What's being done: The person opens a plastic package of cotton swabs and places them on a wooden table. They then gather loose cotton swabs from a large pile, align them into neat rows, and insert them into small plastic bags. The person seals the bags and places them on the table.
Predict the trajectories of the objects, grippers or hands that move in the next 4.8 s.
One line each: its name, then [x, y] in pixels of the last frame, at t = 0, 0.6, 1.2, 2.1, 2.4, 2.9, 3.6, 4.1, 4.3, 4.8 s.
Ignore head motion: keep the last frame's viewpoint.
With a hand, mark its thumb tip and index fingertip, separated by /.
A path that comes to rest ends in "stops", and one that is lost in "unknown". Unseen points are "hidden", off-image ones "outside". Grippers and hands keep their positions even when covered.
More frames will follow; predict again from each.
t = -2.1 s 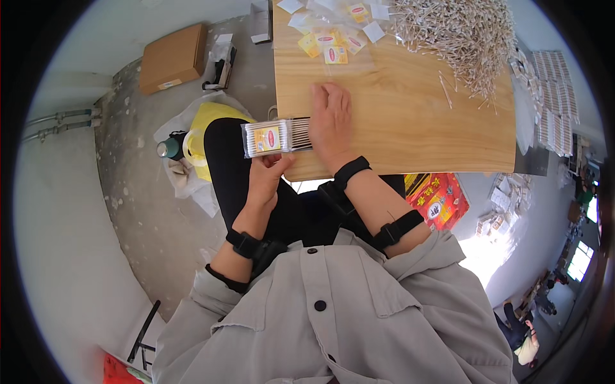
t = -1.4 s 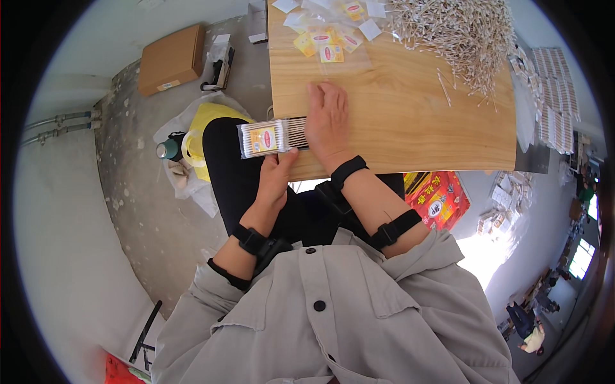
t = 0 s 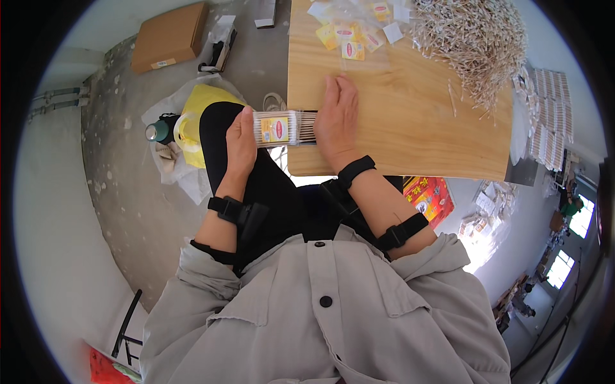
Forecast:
single cotton swab: hidden hidden [317, 141] [318, 144] [388, 108] [393, 103] stops
right hand: [329, 97]/[330, 76] [337, 107]/[350, 86] [330, 119]/[338, 111] [338, 150]/[339, 142] [401, 119]/[404, 113] [339, 117]/[348, 100] [328, 117]/[330, 100] [336, 123]/[339, 104] [328, 123]/[334, 106] [321, 123]/[335, 101]

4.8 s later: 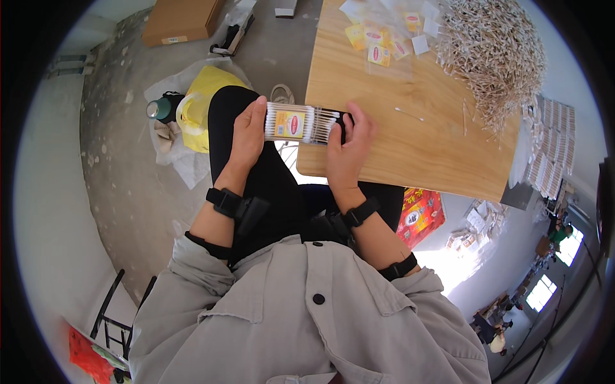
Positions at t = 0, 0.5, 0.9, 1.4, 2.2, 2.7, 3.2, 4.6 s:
labeled plastic pack of cotton swabs: [289, 123] [291, 124] [291, 124] [290, 123] [290, 122] [286, 121] [191, 132] [320, 147]
aligned row of cotton swabs: [320, 126] [309, 125] [294, 123] hidden hidden hidden hidden hidden
left hand: [261, 98]/[278, 109] [263, 99]/[279, 109] [262, 99]/[278, 111] [262, 99]/[278, 110] [258, 100]/[275, 107] [289, 120]/[290, 115] [194, 130]/[200, 115] [316, 144]/[323, 132]
right hand: [335, 123]/[353, 103] [332, 115]/[338, 96] [328, 115]/[328, 95] [324, 118]/[327, 100] [319, 119]/[324, 98] [317, 115]/[324, 96] [203, 132]/[211, 95] [354, 179]/[362, 161]

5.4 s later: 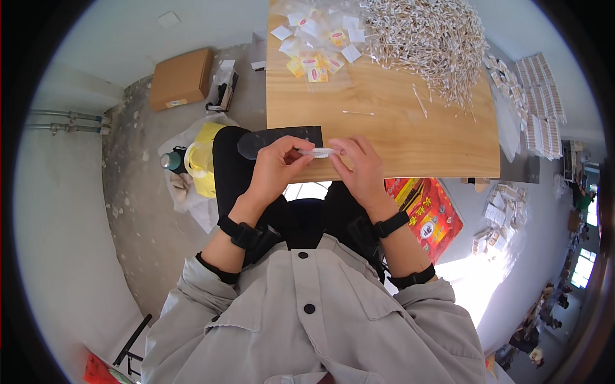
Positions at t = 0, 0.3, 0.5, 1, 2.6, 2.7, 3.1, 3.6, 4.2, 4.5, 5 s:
left hand: [308, 158]/[309, 149] [307, 154]/[306, 150] [307, 152]/[308, 149] [307, 151]/[308, 147] [315, 150]/[314, 145] [314, 150]/[312, 145] [312, 143]/[312, 146] [306, 148]/[309, 143] [310, 158]/[306, 148] [310, 155]/[307, 147] [303, 151]/[303, 147]
right hand: [335, 153]/[334, 147] [335, 153]/[336, 146] [335, 152]/[334, 146] [333, 148]/[332, 143] [324, 149]/[324, 143] [323, 149]/[324, 142] [324, 144]/[316, 146] [332, 138]/[318, 142] [327, 137]/[317, 143] [318, 144]/[314, 144] [312, 153]/[311, 145]

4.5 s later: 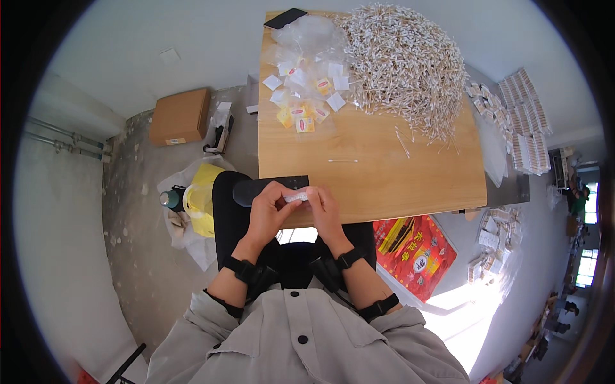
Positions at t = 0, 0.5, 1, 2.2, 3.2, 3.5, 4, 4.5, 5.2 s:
labeled plastic pack of cotton swabs: [297, 197] [297, 198] [297, 198] [295, 200] [305, 204] [309, 212] [311, 212] [424, 175] hidden
left hand: [297, 203]/[294, 196] [291, 200]/[291, 196] [291, 197]/[293, 194] [294, 209]/[293, 198] [309, 217]/[295, 194] [317, 217]/[308, 197] [311, 219]/[297, 208] [283, 205]/[278, 194] [264, 203]/[263, 201]
right hand: [304, 192]/[301, 193] [298, 201]/[297, 193] [307, 189]/[297, 194] [302, 206]/[301, 199] [323, 201]/[311, 190] [319, 208]/[306, 195] [315, 208]/[303, 196] [437, 190]/[434, 189] [358, 153]/[357, 151]

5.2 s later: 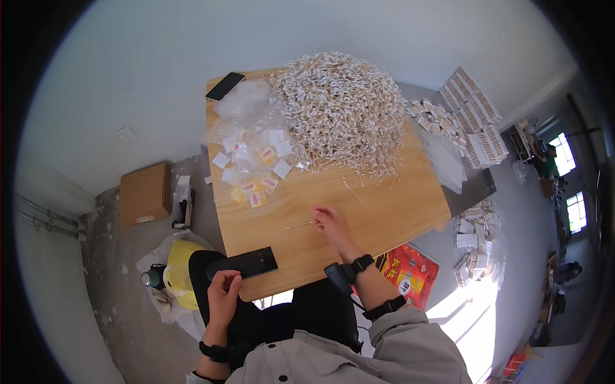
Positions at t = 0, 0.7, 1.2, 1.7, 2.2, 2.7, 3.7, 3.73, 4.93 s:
small clear plastic bag: [258, 204] [275, 198] [255, 248] [247, 262] [252, 258] [247, 262] [248, 264] [247, 265] [231, 276]
yellow label card: [257, 199] [272, 195] [253, 244] [251, 262] [254, 259] [250, 262] [257, 262] [257, 263] [263, 263]
left hand: [239, 277]/[238, 275] [238, 277]/[237, 275] [253, 254]/[250, 249] [243, 259]/[233, 253] [255, 259]/[259, 262] [251, 264]/[255, 271] [242, 262]/[241, 263] [241, 261]/[240, 262] [243, 288]/[229, 261]
right hand: [315, 212]/[314, 209] [278, 209]/[285, 195] [260, 255]/[260, 249] [266, 263]/[267, 260] [264, 262]/[265, 261] [268, 265]/[260, 262] [269, 261]/[268, 249] [269, 262]/[268, 249] [273, 257]/[272, 256]

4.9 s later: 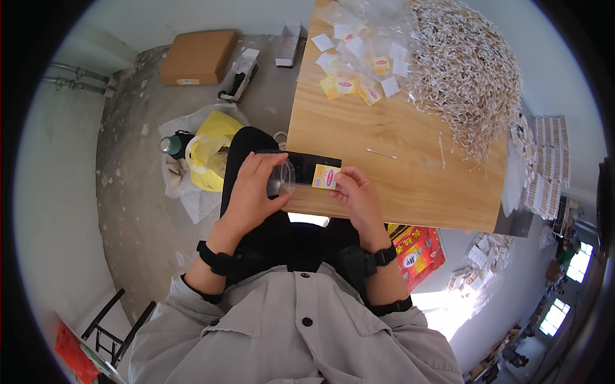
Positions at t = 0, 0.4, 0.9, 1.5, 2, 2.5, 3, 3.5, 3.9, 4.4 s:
small clear plastic bag: [283, 177] [245, 173] [245, 168] [279, 166] [271, 166] stops
yellow label card: [326, 177] [323, 185] [327, 184] [327, 185] [328, 182] [347, 104] stops
small bunch of loose cotton swabs: hidden hidden hidden hidden hidden hidden [446, 117] [446, 117] [440, 120] [420, 141]
left hand: [286, 195]/[286, 157] [247, 187]/[246, 151] [246, 183]/[248, 147] [284, 186]/[296, 148] [311, 218]/[296, 162] [337, 203]/[332, 156] [371, 195]/[374, 155] [370, 193]/[378, 159] stops
right hand: [337, 174]/[334, 172] [331, 177]/[327, 173] [336, 179]/[331, 175] [336, 179]/[331, 174] [337, 177]/[332, 172] [371, 138]/[378, 127] [412, 157]/[422, 150] [422, 130]/[428, 123] [421, 117]/[427, 114] [407, 148]/[416, 135]

